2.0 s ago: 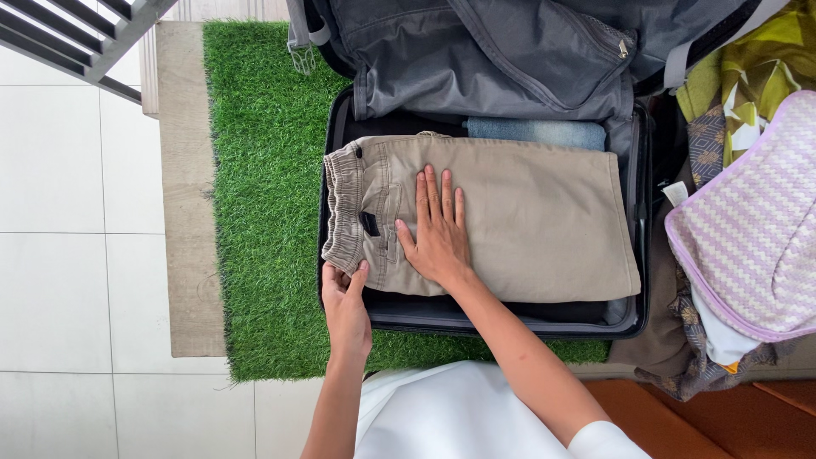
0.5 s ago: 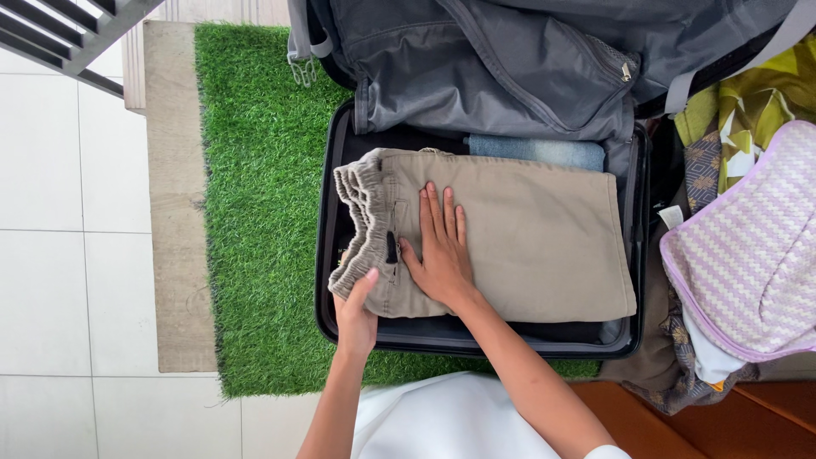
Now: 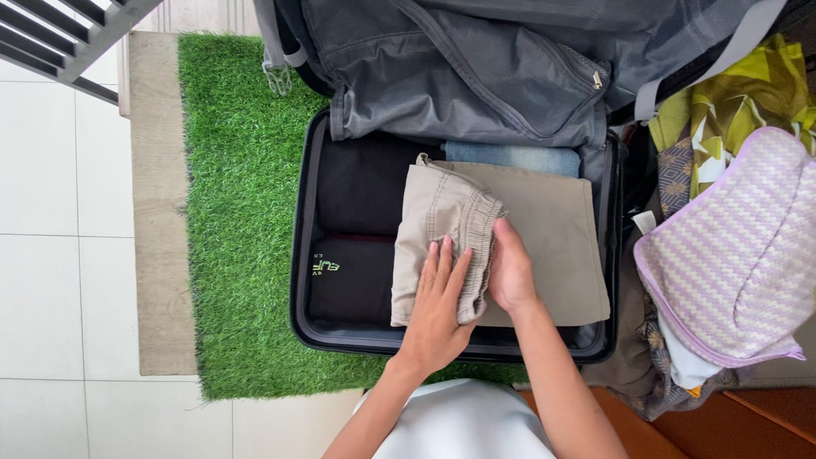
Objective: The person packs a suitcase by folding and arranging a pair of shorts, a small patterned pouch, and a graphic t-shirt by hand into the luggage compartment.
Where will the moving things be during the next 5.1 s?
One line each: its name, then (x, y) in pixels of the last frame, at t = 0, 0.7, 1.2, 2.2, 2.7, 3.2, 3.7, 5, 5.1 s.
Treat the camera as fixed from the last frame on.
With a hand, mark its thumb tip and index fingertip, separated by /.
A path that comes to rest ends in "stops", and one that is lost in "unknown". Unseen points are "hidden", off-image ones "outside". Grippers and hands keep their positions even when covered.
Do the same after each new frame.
khaki shorts: (497, 245) (506, 238) (503, 242) (498, 243) (494, 243) (495, 241) (497, 244) (558, 231) (561, 229)
left hand: (473, 309)/(467, 248) (472, 302)/(460, 279) (453, 328)/(427, 304) (451, 302)/(440, 301) (422, 174)/(428, 157) (426, 158)/(422, 162) (427, 197)/(405, 171) (636, 305)/(614, 269) (648, 324)/(632, 308)
right hand: (496, 223)/(480, 203) (496, 210)/(532, 170) (427, 227)/(434, 182) (417, 191)/(426, 149) (427, 168)/(434, 172) (446, 242)/(477, 196) (461, 248)/(498, 203) (583, 252)/(554, 221) (586, 253)/(558, 224)

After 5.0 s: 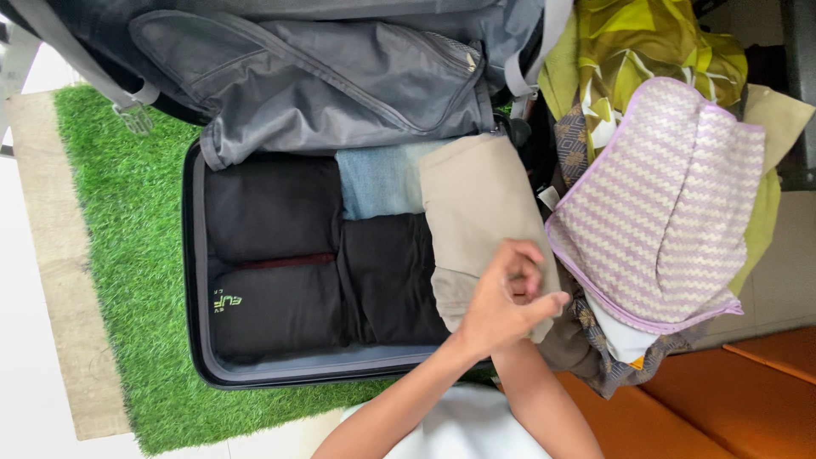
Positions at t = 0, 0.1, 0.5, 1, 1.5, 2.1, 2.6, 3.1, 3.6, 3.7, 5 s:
khaki shorts: (487, 229) (491, 227) (504, 230) (498, 228) (445, 252) (388, 246) (397, 244) (395, 245) (404, 240) (413, 246) (433, 271)
left hand: (562, 298)/(538, 263) (577, 316)/(560, 301) (484, 329)/(498, 291) (486, 328)/(495, 328) (409, 279)/(406, 254) (358, 277)/(373, 249) (338, 287)/(359, 260) (322, 290)/(349, 268) (333, 297)/(361, 265) (332, 299)/(361, 268) (362, 233)/(337, 235)
right hand: (513, 247)/(485, 219) (518, 248)/(490, 222) (519, 230)/(494, 207) (516, 227)/(490, 206) (469, 232)/(442, 222) (463, 302)/(474, 263) (467, 284)/(474, 250) (489, 275)/(513, 258) (498, 264)/(471, 250) (504, 261)/(498, 234) (496, 240)/(506, 227)

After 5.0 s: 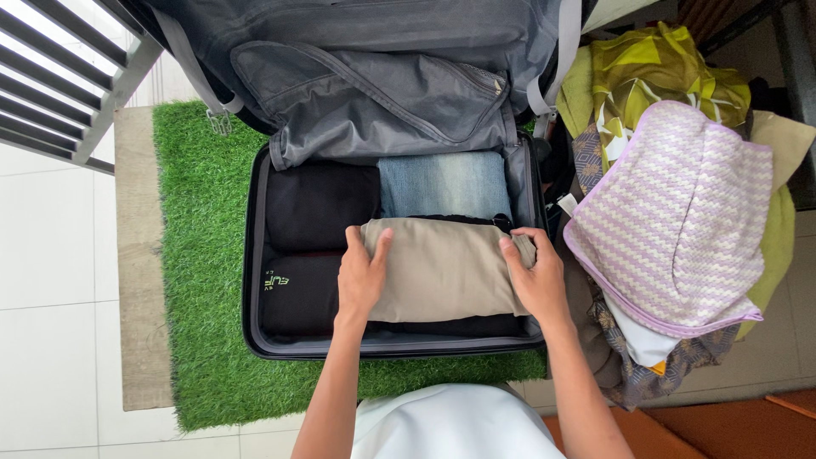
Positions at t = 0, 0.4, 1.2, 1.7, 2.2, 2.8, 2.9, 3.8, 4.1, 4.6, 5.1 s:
khaki shorts: (446, 269) (434, 275) (439, 278) (442, 281) (443, 283) (441, 203) (438, 189) (426, 177) (428, 181) stops
left hand: (386, 232)/(366, 236) (345, 247)/(355, 273) (355, 240)/(364, 265) (370, 268)/(357, 267) (365, 263)/(366, 276) (353, 194)/(364, 213) (352, 182)/(364, 201) (392, 168)/(377, 148) (400, 180)/(386, 152) stops
right hand: (502, 242)/(514, 234) (516, 218)/(513, 246) (516, 286)/(517, 292) (516, 272)/(514, 277) (481, 292)/(490, 290) (486, 226)/(501, 201) (479, 212)/(493, 189) (453, 190)/(477, 150) (448, 189)/(484, 148) (462, 197)/(496, 164) (466, 214)/(503, 195)

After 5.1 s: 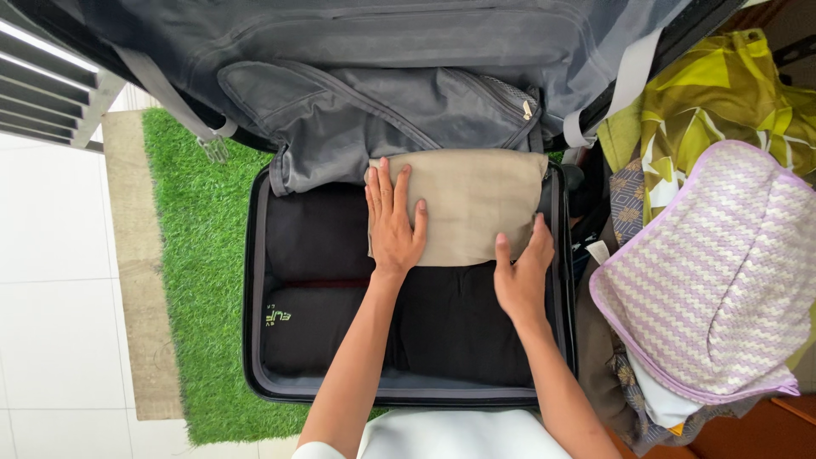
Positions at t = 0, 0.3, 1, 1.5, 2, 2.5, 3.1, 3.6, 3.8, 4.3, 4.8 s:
khaki shorts: (456, 208) (456, 209) (458, 207) (461, 204) (461, 206) (467, 213) (473, 204) (475, 189) stops
gray zippered suitcase divider flap: (395, 117) (395, 117) (390, 118) (404, 103) (405, 102) (413, 98) stops
left hand: (420, 201)/(404, 168) (421, 203)/(406, 170) (454, 192)/(446, 158) (459, 194)/(453, 159) (412, 122)/(393, 113) (409, 226)/(380, 218) (396, 224)/(388, 230) (411, 306)/(410, 293) (423, 378)/(423, 369) (421, 420)/(420, 407) (495, 439)/(502, 427)
right hand: (499, 238)/(542, 216) (511, 226)/(525, 209) (468, 141)/(506, 81) (520, 62)/(527, 37) (487, 130)/(492, 93) (524, 225)/(559, 191) (542, 247)/(551, 237) (527, 330)/(530, 306) (522, 365)/(526, 340) (510, 436)/(517, 403) outside/(566, 438)

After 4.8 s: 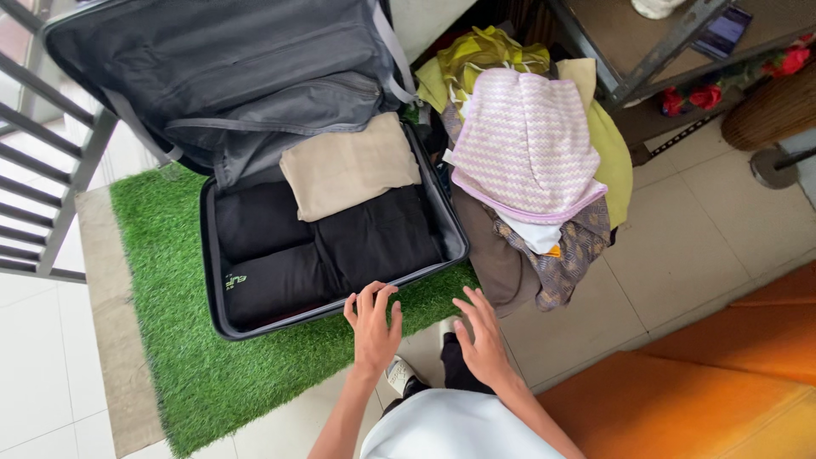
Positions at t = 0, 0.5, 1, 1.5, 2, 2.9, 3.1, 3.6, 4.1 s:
lilac zigzag-patterned towel: (525, 147) (525, 147) (527, 150) (523, 149) (529, 160) (482, 183) (431, 197) (400, 214) (410, 223)
left hand: (396, 304)/(394, 289) (505, 266)/(508, 246) (550, 223)/(548, 208) (539, 202)/(536, 200) (560, 226)/(538, 219) (447, 259)/(454, 247) (403, 264)/(409, 255) (346, 249)/(346, 252) (322, 234)/(345, 236)
right hand: (458, 324)/(456, 301) (541, 275)/(542, 256) (570, 229)/(574, 202) (566, 214)/(563, 201) (572, 226)/(571, 209) (444, 218)/(444, 196) (388, 233)/(381, 205) (367, 286)/(370, 263) (365, 247)/(365, 248)

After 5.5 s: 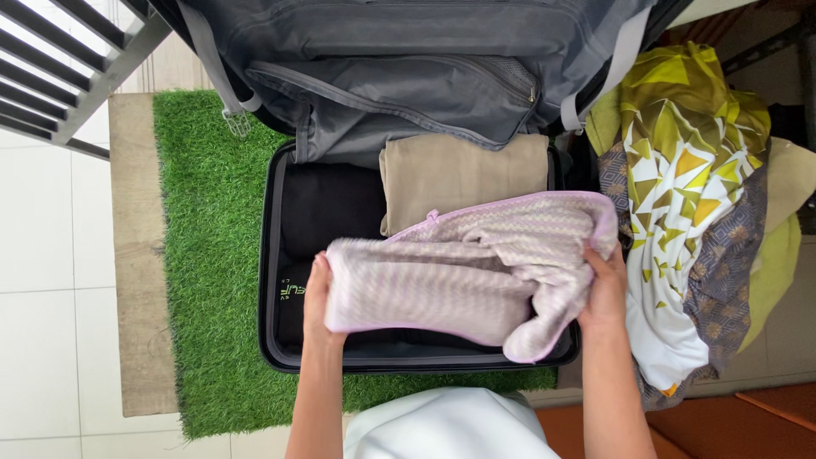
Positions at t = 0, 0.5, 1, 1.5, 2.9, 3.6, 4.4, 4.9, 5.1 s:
lilac zigzag-patterned towel: (478, 272) (485, 258) (482, 251) (447, 257) (434, 212) (429, 224) (424, 258) (433, 237) (437, 248)
left hand: (316, 256)/(336, 249) (375, 261)/(352, 248) (344, 240)/(340, 220) (289, 244)/(271, 197) (413, 302)/(409, 291) (335, 276)/(347, 265) (223, 329)/(175, 346) (415, 213)/(416, 202) (430, 171)/(434, 160)
right hand: (583, 249)/(593, 223) (569, 239)/(581, 218) (580, 241)/(593, 214) (601, 217)/(602, 207) (484, 311)/(472, 297) (541, 280)/(529, 272) (591, 342)/(615, 335) (657, 255)/(670, 250) (586, 189)/(586, 166)

